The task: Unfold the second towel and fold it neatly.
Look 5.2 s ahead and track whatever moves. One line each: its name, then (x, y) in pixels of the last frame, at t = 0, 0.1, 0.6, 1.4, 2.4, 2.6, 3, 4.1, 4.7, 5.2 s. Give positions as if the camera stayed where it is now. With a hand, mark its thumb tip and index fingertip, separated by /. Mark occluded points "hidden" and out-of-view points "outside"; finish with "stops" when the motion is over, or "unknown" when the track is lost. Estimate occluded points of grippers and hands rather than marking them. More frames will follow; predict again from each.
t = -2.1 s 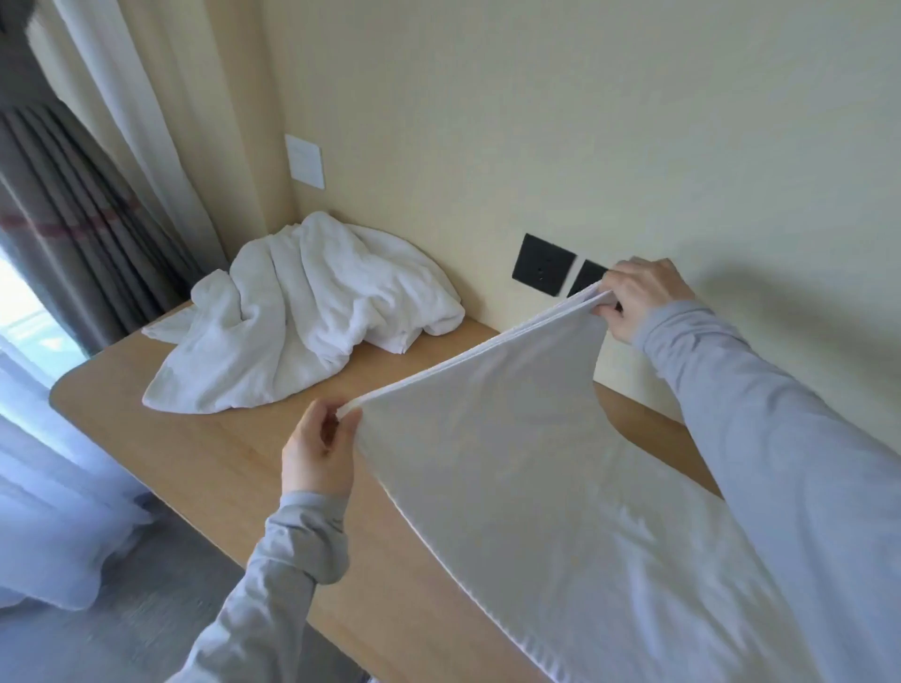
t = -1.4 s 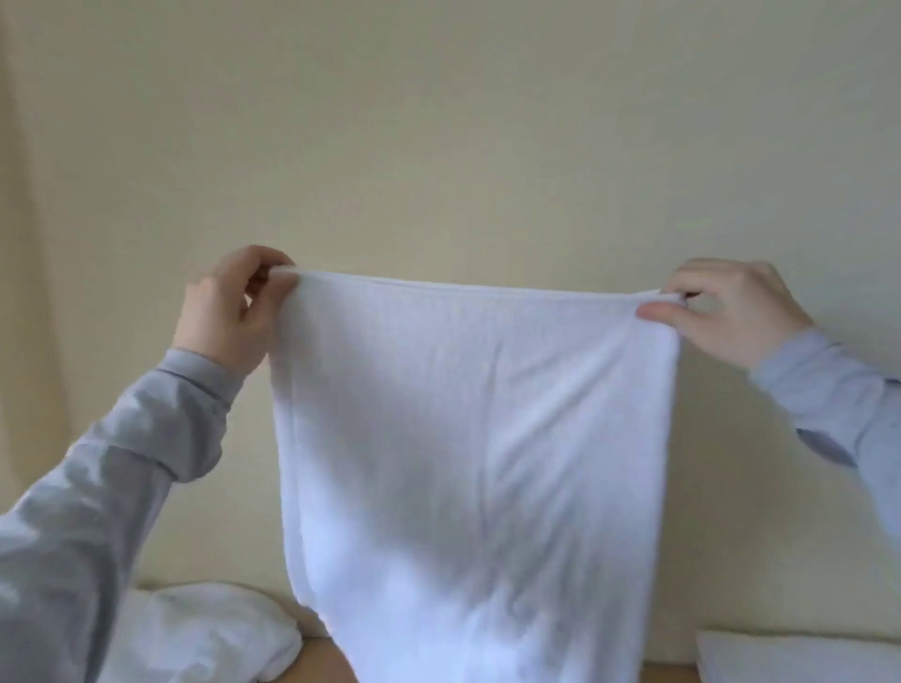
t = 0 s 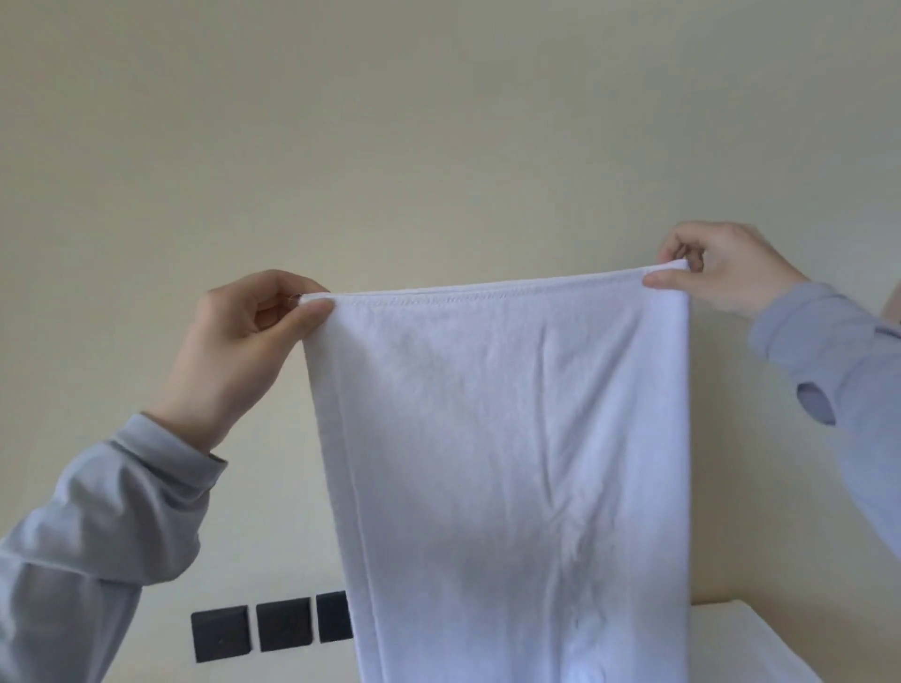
white towel embossed with U Hotel: (518, 514) (538, 519) outside outside outside outside outside outside outside outside
left hand: (324, 296)/(333, 301) (353, 314)/(358, 319) outside outside outside outside outside outside outside outside
right hand: (649, 282)/(666, 273) (644, 266)/(658, 255) (364, 510)/(368, 494) outside outside outside outside outside outside outside

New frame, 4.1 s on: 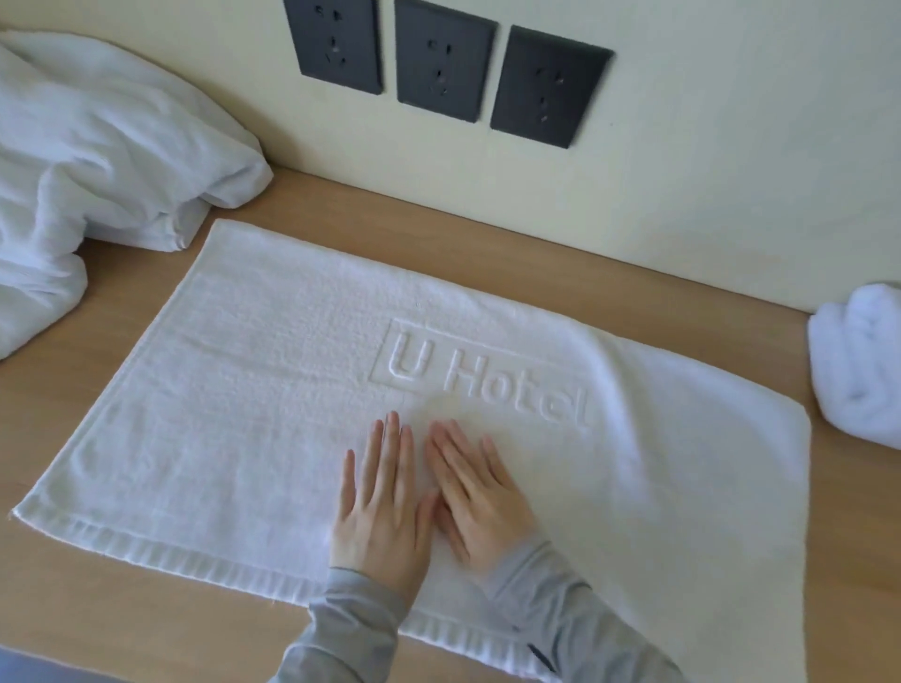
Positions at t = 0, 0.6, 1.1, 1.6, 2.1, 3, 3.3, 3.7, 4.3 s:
white towel embossed with U Hotel: (450, 415) (461, 459) (465, 439) (483, 439) (493, 441) (498, 460) (508, 467) (508, 465) (525, 465)
left hand: (426, 478)/(400, 438) (450, 494)/(412, 439) (623, 476)/(585, 432) (630, 478)/(599, 430) (633, 480)/(598, 436) (629, 485)/(609, 426) (642, 487)/(614, 425) (643, 489)/(615, 425) outside/(816, 567)
right hand: (435, 493)/(432, 443) (652, 400)/(656, 356) (793, 416)/(810, 409) (795, 382)/(804, 368) (627, 390)/(624, 355) (763, 598)/(772, 582) (747, 626)/(765, 619) (797, 595)/(755, 558) (767, 534)/(761, 532)

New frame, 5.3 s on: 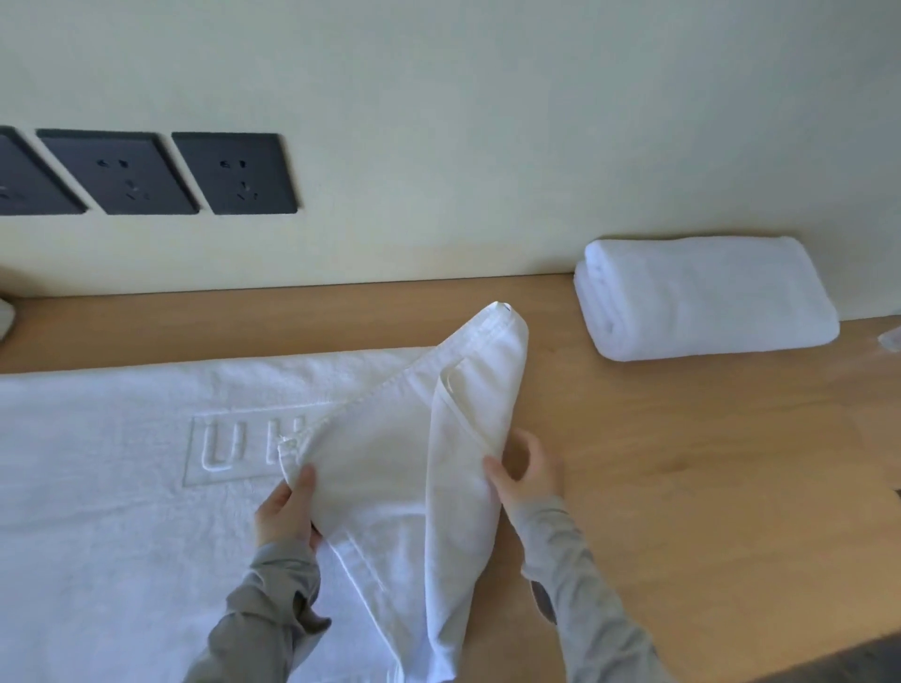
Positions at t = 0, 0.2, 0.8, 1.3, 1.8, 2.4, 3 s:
white towel embossed with U Hotel: (268, 500) (258, 495) (271, 500) (329, 509) (343, 506) (343, 505) (323, 508)
left hand: (310, 468)/(315, 465) (311, 467)/(315, 466) (311, 462)/(313, 458) (400, 457)/(410, 493) (649, 631)/(648, 623) (481, 503)/(444, 462) (383, 502)/(348, 456)
right hand: (488, 459)/(506, 435) (482, 483)/(492, 471) (537, 502)/(546, 483) (629, 586)/(639, 583) (661, 557)/(659, 569) (658, 532)/(659, 517) (575, 495)/(578, 462)

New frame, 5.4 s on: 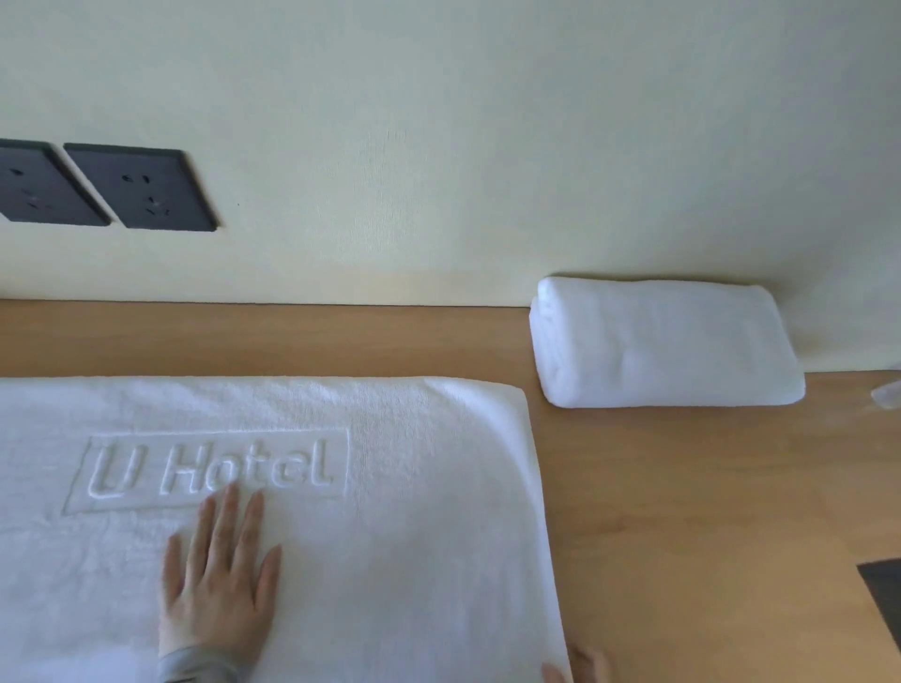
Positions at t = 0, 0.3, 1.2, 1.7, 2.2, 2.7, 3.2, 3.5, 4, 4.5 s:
white towel embossed with U Hotel: (232, 535) (256, 539) (231, 560) (236, 574) (248, 592) (45, 665) outside outside outside outside
left hand: (272, 537)/(256, 497) (287, 536)/(257, 507) (385, 582)/(313, 568) (519, 647)/outside outside outside outside outside outside outside
right hand: outside (504, 533)/(486, 510) (477, 404)/(475, 363) (480, 392)/(486, 370) (470, 369)/(459, 344) (268, 289)/(234, 286) outside outside outside outside

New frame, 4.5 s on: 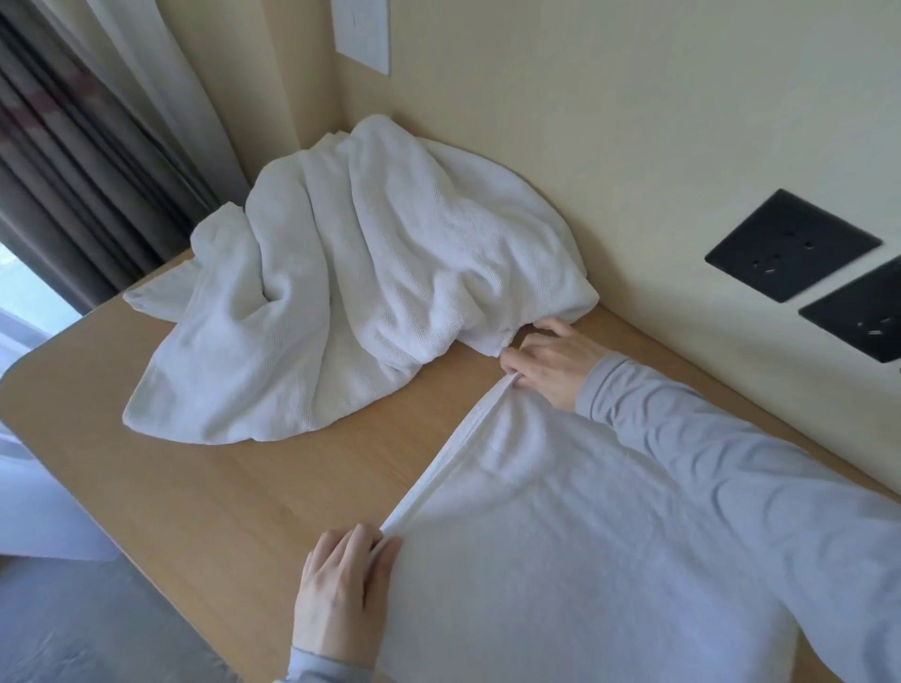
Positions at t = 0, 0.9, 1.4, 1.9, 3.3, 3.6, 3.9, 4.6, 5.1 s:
white towel embossed with U Hotel: (577, 556) (580, 556) (569, 558) (571, 576) (571, 577) (634, 617) outside outside outside
left hand: (392, 532)/(380, 559) (478, 557)/(443, 502) (482, 560)/(442, 499) outside/(547, 628) (480, 660)/outside (491, 644)/(486, 682) (660, 558)/(616, 560) outside/(713, 605) outside
right hand: (512, 371)/(513, 368) (535, 400)/(525, 353) (679, 447)/(680, 400) (683, 609)/(658, 537) (630, 431)/(653, 394) (715, 468)/(785, 476) outside outside outside

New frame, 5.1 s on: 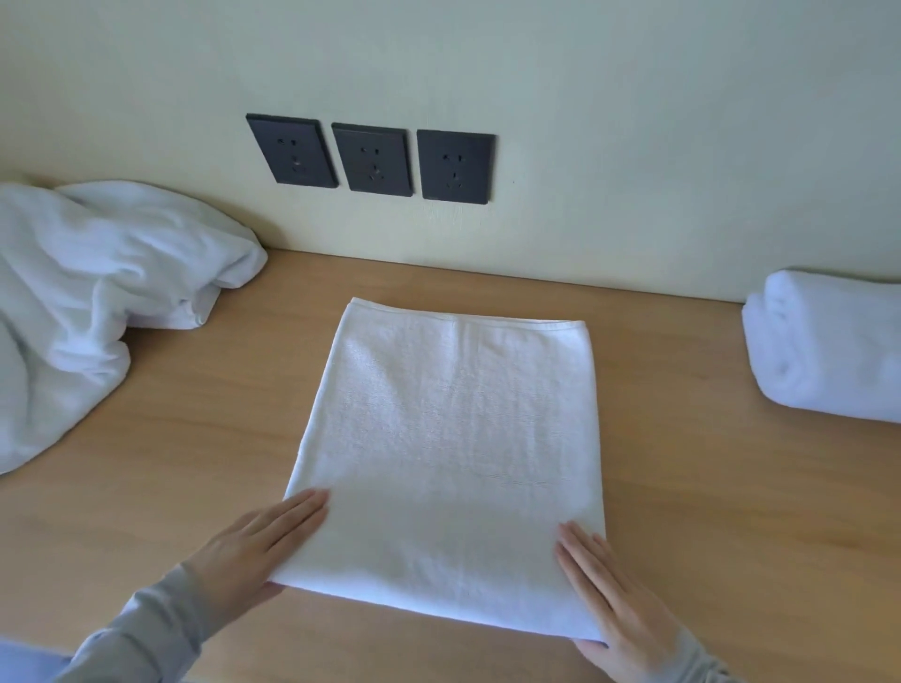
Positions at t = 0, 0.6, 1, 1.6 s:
white towel embossed with U Hotel: (453, 458) (447, 408) stops
left hand: (289, 598)/(330, 513) (304, 347)/(306, 362) (332, 331)/(333, 357) (346, 321)/(340, 348)
right hand: (576, 613)/(559, 546) (613, 392)/(618, 380) (568, 353)/(582, 368) (582, 361)/(599, 375)

